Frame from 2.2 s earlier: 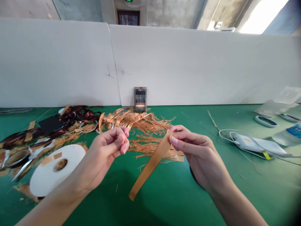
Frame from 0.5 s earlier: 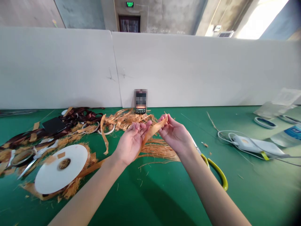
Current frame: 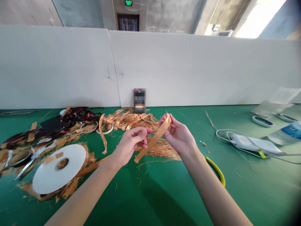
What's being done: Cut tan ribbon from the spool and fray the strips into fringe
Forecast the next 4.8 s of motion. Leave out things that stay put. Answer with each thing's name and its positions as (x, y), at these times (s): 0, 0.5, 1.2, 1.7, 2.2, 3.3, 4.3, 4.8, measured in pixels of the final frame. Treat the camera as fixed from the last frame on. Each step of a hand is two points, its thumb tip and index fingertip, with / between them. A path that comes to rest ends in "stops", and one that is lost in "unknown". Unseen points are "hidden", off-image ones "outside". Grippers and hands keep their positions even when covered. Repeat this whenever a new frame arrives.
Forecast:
tan ribbon strip: (153, 140) (148, 143) (149, 152) (145, 140) (147, 118) (159, 125) (169, 123) (186, 113)
left hand: (149, 131)/(151, 133) (145, 134)/(144, 140) (140, 145)/(136, 148) (135, 137)/(134, 143) (134, 124)/(136, 124) (136, 126)/(140, 127) (125, 129)/(124, 136) (119, 148)/(118, 158)
right hand: (168, 115)/(170, 114) (171, 116)/(174, 116) (167, 130)/(165, 130) (163, 126)/(161, 126) (173, 103)/(172, 106) (190, 100)/(189, 105) (201, 99)/(200, 102) (224, 95)/(222, 99)

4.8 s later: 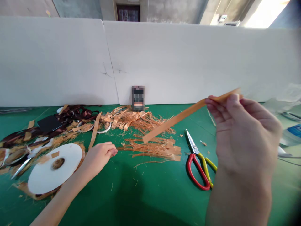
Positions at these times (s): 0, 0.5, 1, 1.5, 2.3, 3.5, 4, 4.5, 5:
tan ribbon strip: (184, 114) (169, 127) (150, 143) (144, 143) (146, 146) (148, 144) (150, 144) (152, 150) (143, 153)
left hand: (115, 149)/(113, 159) (103, 150)/(105, 147) (154, 122)/(153, 122) (135, 108)/(133, 111) (159, 130)/(141, 114) (159, 129)/(142, 114) (157, 128)/(140, 117) (156, 140)/(141, 132) (146, 142)/(134, 136)

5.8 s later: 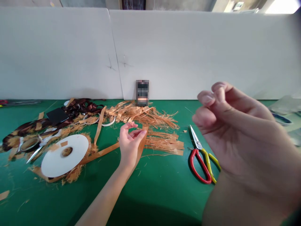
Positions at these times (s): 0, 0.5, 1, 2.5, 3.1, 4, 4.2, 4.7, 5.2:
tan ribbon strip: (142, 144) (141, 142) (138, 131) (138, 129) (138, 129) (139, 133) stops
left hand: (145, 131)/(134, 125) (151, 120)/(138, 112) (147, 111)/(135, 103) (146, 115)/(135, 105) (146, 115)/(136, 106) (148, 117)/(138, 107) (147, 117)/(137, 107) (146, 116)/(136, 107) (144, 114)/(135, 107)
right hand: (206, 95)/(220, 100) (161, 121)/(166, 132) (198, 83)/(186, 93) (170, 88)/(171, 111) (160, 106)/(157, 116) (165, 102)/(157, 90) (157, 110)/(155, 110) (180, 81)/(172, 101) (164, 98)/(155, 99)

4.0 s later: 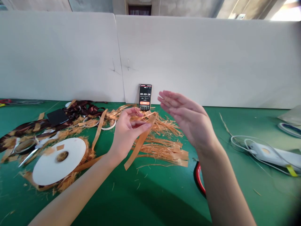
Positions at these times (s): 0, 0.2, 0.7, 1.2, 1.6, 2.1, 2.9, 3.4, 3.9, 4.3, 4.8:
left hand: (151, 124)/(140, 112) (150, 123)/(139, 112) (148, 122)/(138, 112) (147, 120)/(137, 112) (149, 122)/(139, 109) (149, 123)/(141, 111) (147, 120)/(137, 109) (144, 120)/(136, 109) (144, 118)/(134, 109) (145, 120)/(135, 111) (148, 122)/(138, 112)
right hand: (171, 108)/(163, 94) (161, 116)/(159, 117) (190, 85)/(179, 107) (170, 103)/(160, 104) (161, 111)/(159, 115) (159, 111)/(166, 127) (167, 115)/(157, 121) (160, 113)/(161, 118) (170, 99)/(158, 117) (172, 103)/(166, 112) (164, 112)/(164, 103)

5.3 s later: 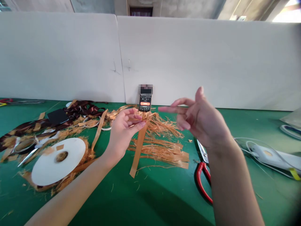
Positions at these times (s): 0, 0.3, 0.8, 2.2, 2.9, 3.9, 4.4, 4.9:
tan ribbon strip: (139, 146) (139, 144) (140, 145) (139, 139) (139, 138) (148, 133) (149, 133) (151, 131)
left hand: (147, 122)/(137, 112) (146, 121)/(136, 112) (147, 122)/(137, 112) (143, 120)/(133, 110) (141, 118)/(130, 109) (128, 120)/(127, 118) (140, 134)/(141, 134) (130, 122)/(129, 123)
right hand: (195, 86)/(176, 112) (183, 101)/(159, 132) (167, 109)/(169, 114) (163, 106)/(170, 122) (176, 108)/(172, 123) (151, 121)/(152, 124) (153, 119)/(155, 122) (155, 118)/(157, 122)

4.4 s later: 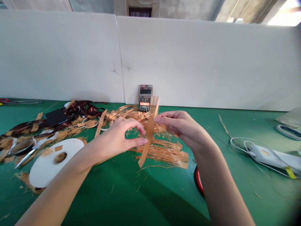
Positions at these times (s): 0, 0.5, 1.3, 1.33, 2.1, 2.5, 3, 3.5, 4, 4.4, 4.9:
tan ribbon strip: (150, 133) (151, 132) (149, 133) (149, 133) (132, 136) (130, 152) (133, 146) (137, 140) (139, 136) (137, 138) (136, 130)
left hand: (140, 135)/(141, 134) (130, 122)/(130, 124) (125, 119)/(126, 115) (131, 123)/(129, 118) (147, 122)/(147, 117) (149, 126)/(151, 116) (149, 125)/(148, 112) (149, 127)/(149, 113) (148, 126)/(145, 108) (146, 124)/(142, 107) (145, 125)/(144, 108)
right hand: (154, 119)/(155, 123) (156, 118)/(157, 122) (154, 120)/(154, 124) (153, 120)/(154, 124) (161, 114)/(162, 123) (183, 94)/(186, 105) (152, 133)/(154, 140) (155, 114)/(155, 121) (165, 103)/(156, 121) (157, 119)/(154, 127) (150, 115)/(148, 121)

